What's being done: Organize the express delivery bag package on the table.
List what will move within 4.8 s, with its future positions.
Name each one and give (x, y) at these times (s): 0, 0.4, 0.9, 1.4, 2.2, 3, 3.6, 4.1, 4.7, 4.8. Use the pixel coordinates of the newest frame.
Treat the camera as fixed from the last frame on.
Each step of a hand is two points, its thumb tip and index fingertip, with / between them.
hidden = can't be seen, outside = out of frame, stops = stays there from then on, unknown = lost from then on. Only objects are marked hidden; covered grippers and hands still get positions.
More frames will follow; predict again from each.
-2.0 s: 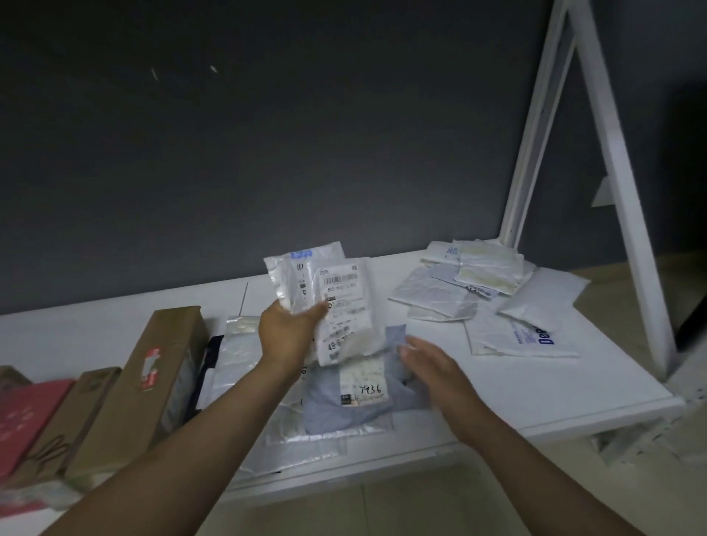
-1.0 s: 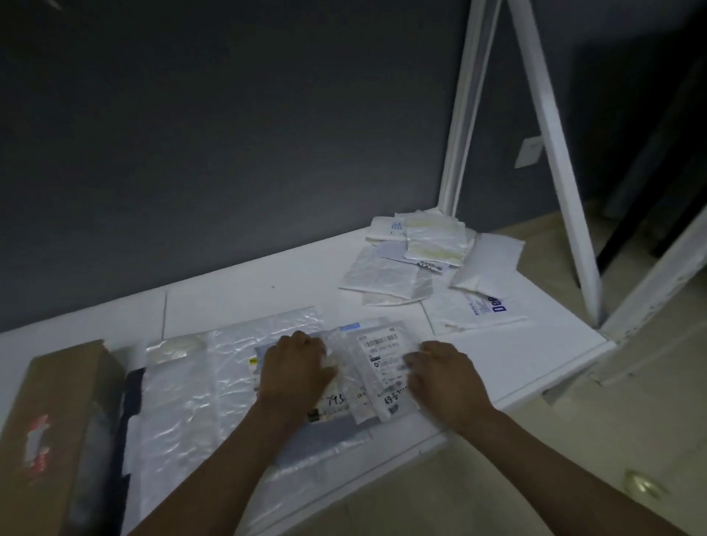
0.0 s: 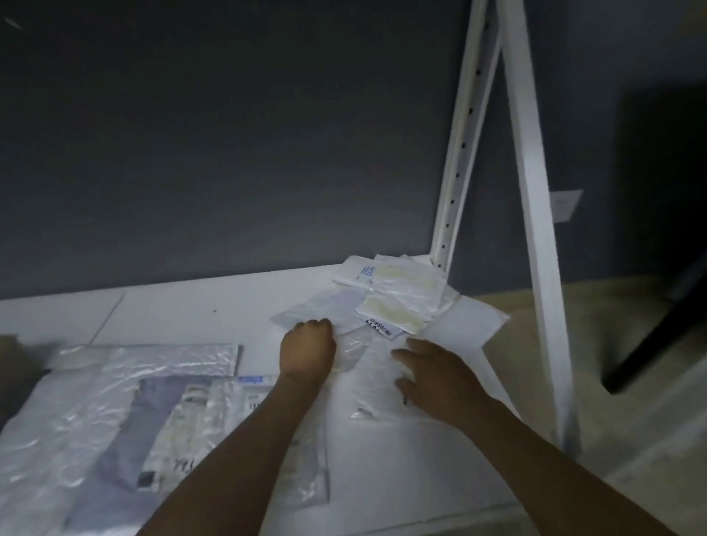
pair of small white labeled mailers: (249, 414) (249, 414) (249, 414) (242, 427) (208, 438) stops
white bubble mailer with small yellow sticker: (318, 315) (321, 297) (346, 388) (328, 445) (293, 457) (238, 437) stops
long narrow white mailer: (466, 326) (466, 326) (466, 326) (466, 326) (466, 326) (419, 345) (357, 400) (326, 430) (322, 419) (319, 423)
white Deeyeo mailer: (384, 387) (384, 387) (384, 387) (384, 387) (384, 387) (384, 387) (384, 387) (384, 387) (410, 374) (408, 380)
left hand: (321, 342)/(322, 339) (279, 335)/(283, 328) (308, 398)/(307, 392) (265, 469)/(240, 420) (298, 469)/(279, 447) (359, 408)/(319, 352) (328, 421)/(336, 401) (280, 455)/(266, 426) (318, 451)/(322, 427) (336, 454)/(320, 411)
right hand: (394, 375)/(390, 343) (357, 366)/(355, 340) (369, 396)/(369, 376) (361, 435)/(361, 419) (369, 407)/(384, 378) (495, 325)/(477, 300) (357, 433)/(349, 413) (339, 444)/(354, 393) (397, 435)/(406, 386) (413, 463)/(417, 415)

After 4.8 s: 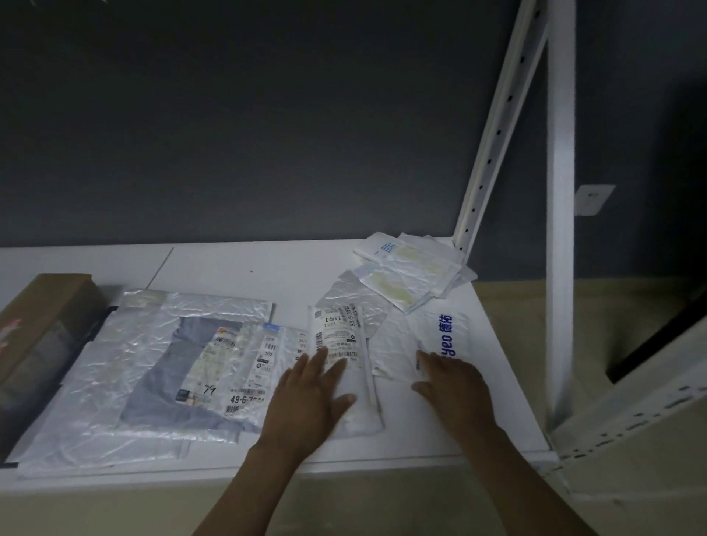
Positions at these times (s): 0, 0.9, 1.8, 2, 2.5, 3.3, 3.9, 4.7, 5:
white Deeyeo mailer: (422, 345) (374, 341) (406, 368) (406, 390) (392, 397) stops
silvery mailer labeled 4011: (351, 295) (351, 295) (351, 295) (351, 295) (351, 295) (353, 287) (396, 295) (436, 367) (429, 369)
left hand: (355, 395)/(342, 362) (339, 343)/(343, 336) (348, 356)/(338, 317) (331, 386)/(324, 355) (322, 359)/(334, 356) (335, 286)/(332, 283) (357, 315)/(355, 310) (382, 380)/(379, 354) (392, 396)/(374, 382)
right hand: (418, 415)/(427, 376) (439, 342)/(438, 334) (451, 370)/(452, 366) (441, 393)/(449, 385) (410, 375)/(418, 341) (376, 358)/(390, 314) (446, 271)/(399, 310) (466, 367)/(466, 337) (453, 375)/(459, 356)

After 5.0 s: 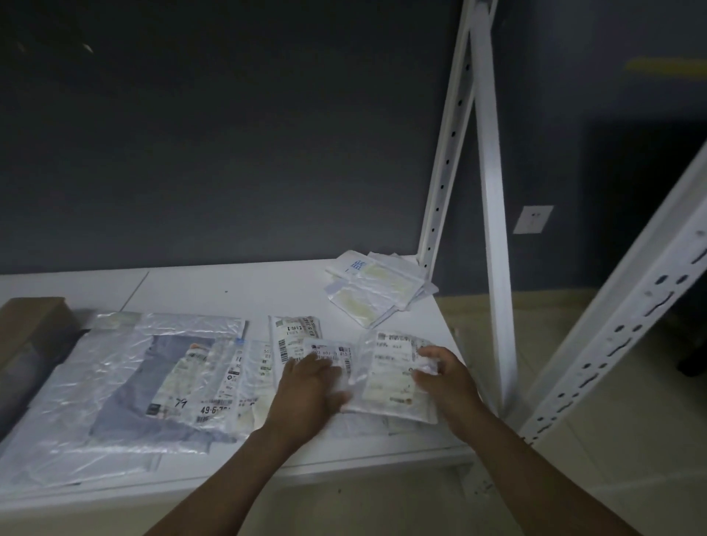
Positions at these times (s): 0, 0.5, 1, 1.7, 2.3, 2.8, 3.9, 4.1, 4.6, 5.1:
long narrow white mailer: (295, 343) (295, 343) (295, 343) (295, 343) (295, 343) (295, 343) (268, 344) stops
silvery mailer labeled 4011: (394, 376) (376, 391) (377, 390) (363, 409) (363, 409) (363, 409) (320, 395) (316, 403) stops
white mailer with yellow 010 label: (372, 291) (372, 291) (372, 291) (381, 288) (384, 279) (404, 362) (367, 388) (367, 400) stops
white LADES mailer labeled 43-6-4613: (350, 265) (350, 265) (350, 265) (350, 265) (350, 265) (350, 265) (350, 265) (350, 265) (375, 279) (380, 280)
left hand: (355, 396)/(339, 387) (351, 358)/(362, 337) (333, 388)/(328, 364) (384, 323)/(366, 295) (341, 287)/(348, 289) (374, 376)/(359, 338) (324, 378)/(318, 347) (352, 328)/(344, 307) (407, 310)/(393, 298) (368, 292)/(370, 286)
right hand: (412, 375)/(415, 357) (389, 366)/(386, 341) (397, 393)/(417, 383) (408, 333)/(419, 322) (399, 303)/(405, 293) (424, 351)/(420, 352) (375, 382)/(382, 368) (393, 358)/(399, 348) (419, 344)/(422, 323) (406, 341)/(415, 309)

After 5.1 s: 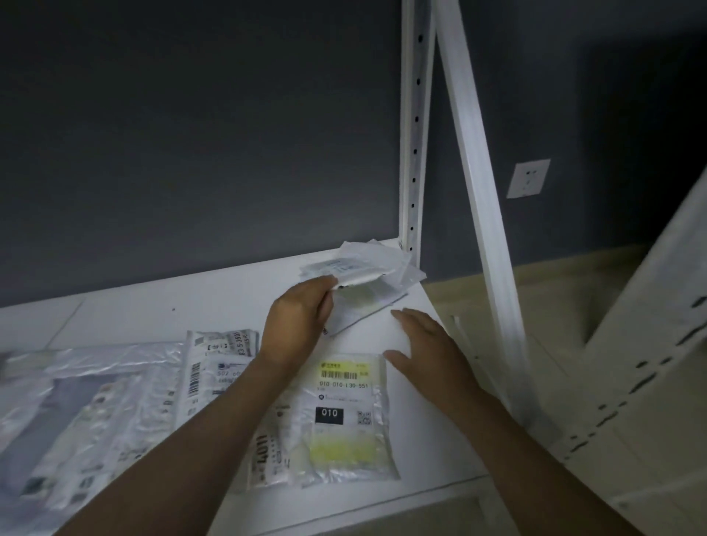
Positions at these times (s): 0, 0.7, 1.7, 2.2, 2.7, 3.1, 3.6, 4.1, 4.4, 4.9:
white mailer with yellow 010 label: (344, 418) (344, 418) (282, 430) (269, 436) stops
white LADES mailer labeled 43-6-4613: (348, 272) (296, 346) (334, 428) (344, 433) stops
lavender mailer labeled 1514: (362, 304) (362, 304) (362, 304) (362, 304) (349, 287) (349, 297) (330, 293) (296, 321) (350, 373) (373, 425)
left hand: (327, 290)/(331, 282) (304, 365)/(309, 346) (285, 431)/(282, 395) (352, 321)/(334, 301) (338, 316)/(332, 315) (309, 293)/(314, 295) (290, 289)/(253, 247) (288, 341)/(283, 329) (290, 357)/(267, 319) (345, 444)/(329, 383)
right hand: (385, 346)/(393, 303) (357, 288)/(354, 300) (346, 415)/(357, 372) (381, 352)/(388, 323) (387, 345)/(394, 316) (379, 338)/(385, 288) (376, 273)/(372, 276) (347, 350)/(339, 342) (402, 372)/(385, 349) (398, 401)/(406, 351)

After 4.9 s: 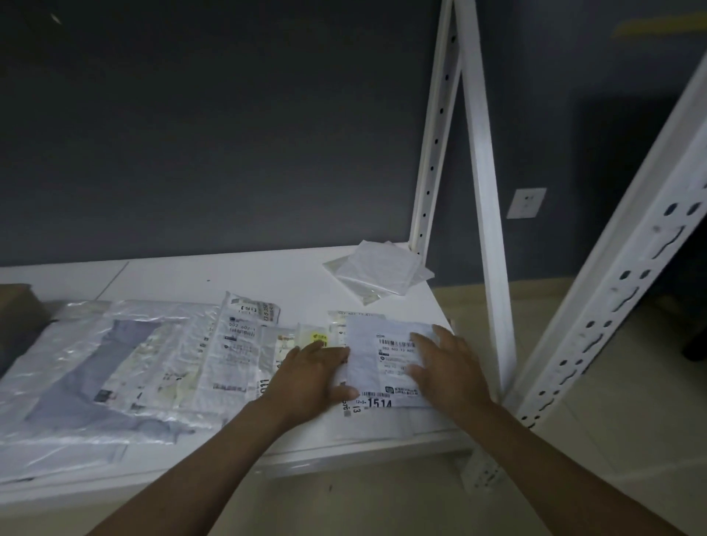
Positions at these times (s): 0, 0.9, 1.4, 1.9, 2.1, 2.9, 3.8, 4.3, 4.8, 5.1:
long narrow white mailer: (245, 318) (245, 318) (245, 318) (245, 318) (245, 318) (245, 318) (245, 318) (245, 328) (233, 340) (228, 332)
white Deeyeo mailer: (234, 356) (234, 356) (234, 356) (234, 356) (234, 356) (234, 356) (234, 348) (260, 351) (247, 352) (244, 351)
white mailer with yellow 010 label: (313, 340) (313, 340) (313, 340) (313, 340) (313, 340) (313, 340) (293, 365) (300, 355) (288, 360) (293, 366)
lavender mailer labeled 1514: (392, 362) (382, 354) (382, 354) (382, 354) (382, 354) (382, 354) (382, 354) (382, 354) (382, 354) (335, 358)
white bubble mailer with red logo label: (381, 266) (381, 266) (374, 263) (349, 261) (353, 266) (404, 364) (386, 364) (386, 364) (386, 364) (381, 369)
left hand: (361, 390)/(348, 347) (348, 311)/(340, 290) (350, 296)/(343, 277) (340, 267)/(291, 223) (321, 267)/(322, 265) (361, 382)/(345, 343) (233, 366)/(201, 328) (252, 363)/(237, 337) (230, 364)/(212, 332) (296, 327)/(284, 295)
right hand: (405, 362)/(414, 327) (396, 305)/(399, 291) (402, 284)/(397, 283) (410, 233)/(394, 232) (406, 238)/(419, 224) (431, 358)/(446, 330) (296, 428)/(302, 360) (305, 390)/(309, 357) (283, 394)/(295, 358) (344, 339)/(350, 320)

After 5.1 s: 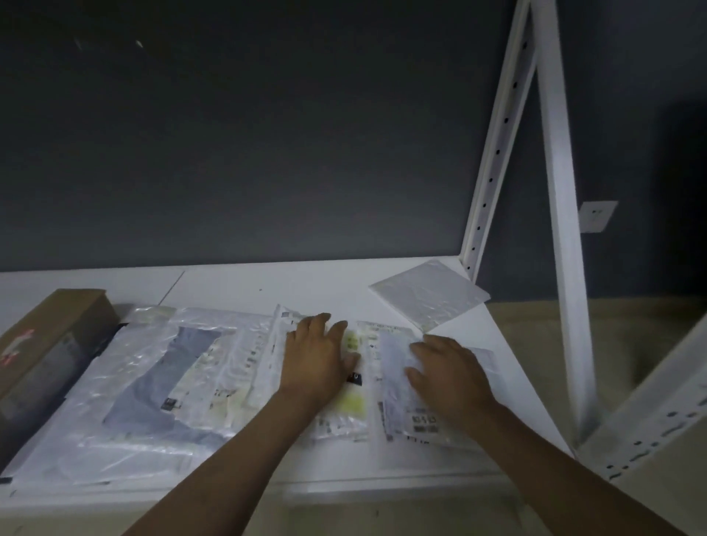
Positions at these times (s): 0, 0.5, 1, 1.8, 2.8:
white mailer with yellow 010 label: (349, 385) (351, 401) stops
lavender mailer labeled 1514: (395, 381) (395, 401) stops
white bubble mailer with red logo label: (447, 398) (447, 415) stops
off-white square bubble mailer: (430, 294) (430, 286) (400, 257) (459, 308) (482, 379)
left hand: (356, 347)/(343, 311) (396, 334)/(381, 307) (390, 307)/(351, 259) (401, 331)/(393, 324) (420, 426)/(399, 371)
right hand: (405, 361)/(409, 341) (416, 320)/(425, 317) (462, 250)/(449, 255) (473, 338)/(472, 324) (479, 436)/(466, 415)

